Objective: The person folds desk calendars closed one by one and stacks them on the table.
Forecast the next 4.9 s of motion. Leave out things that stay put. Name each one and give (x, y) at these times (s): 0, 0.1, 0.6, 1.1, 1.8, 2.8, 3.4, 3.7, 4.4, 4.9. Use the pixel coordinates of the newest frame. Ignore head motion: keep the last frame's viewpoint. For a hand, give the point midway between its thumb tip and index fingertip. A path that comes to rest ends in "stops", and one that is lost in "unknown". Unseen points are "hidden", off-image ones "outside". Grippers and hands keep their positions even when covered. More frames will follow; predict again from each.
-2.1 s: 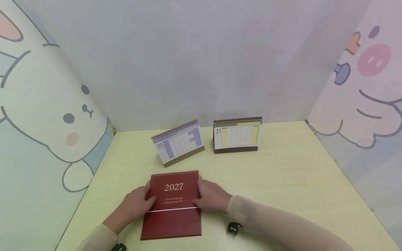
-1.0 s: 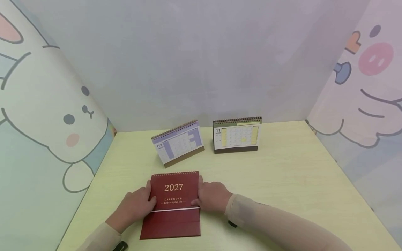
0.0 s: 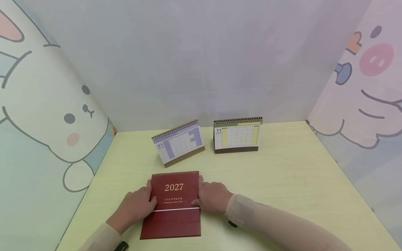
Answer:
left hand: (150, 192) (150, 192) (149, 190) (159, 183) (185, 165) (208, 132) (211, 124) (212, 124) unknown
right hand: (195, 193) (195, 193) (196, 192) (207, 187) (232, 165) (268, 130) (266, 127) (265, 128) (263, 125) (262, 126)

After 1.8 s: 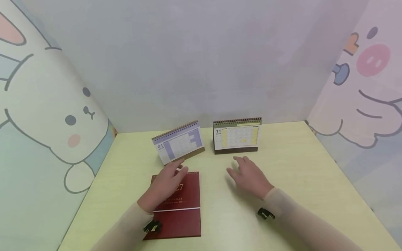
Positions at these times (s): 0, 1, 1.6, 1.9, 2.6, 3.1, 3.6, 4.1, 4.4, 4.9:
left hand: (185, 166) (207, 132) (211, 125) (212, 124) unknown
right hand: (232, 165) (267, 131) (265, 128) (264, 128) (262, 125) stops

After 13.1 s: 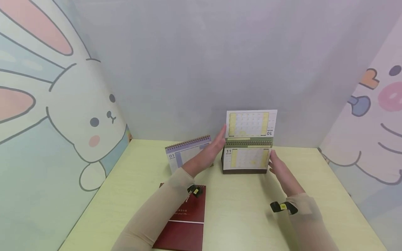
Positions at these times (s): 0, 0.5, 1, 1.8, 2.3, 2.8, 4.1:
left hand: (226, 131) (227, 132) (226, 133) (227, 136) (226, 139) (226, 141) (225, 145)

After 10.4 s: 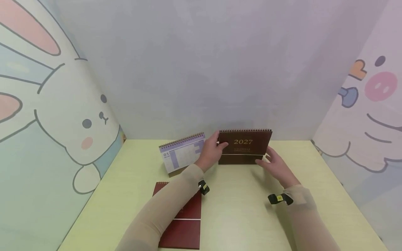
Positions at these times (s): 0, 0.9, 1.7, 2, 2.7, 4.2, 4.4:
brown 2027 desk calendar with yellow pages: (244, 146) (243, 145) (242, 144) (241, 144) (238, 146) (232, 156) (232, 158)
left hand: (225, 138) (223, 135) (224, 134) (224, 136) (218, 139) (209, 146) (209, 149)
right hand: (261, 152) (265, 154) (266, 153) (265, 153) (262, 154) (258, 166) (259, 170)

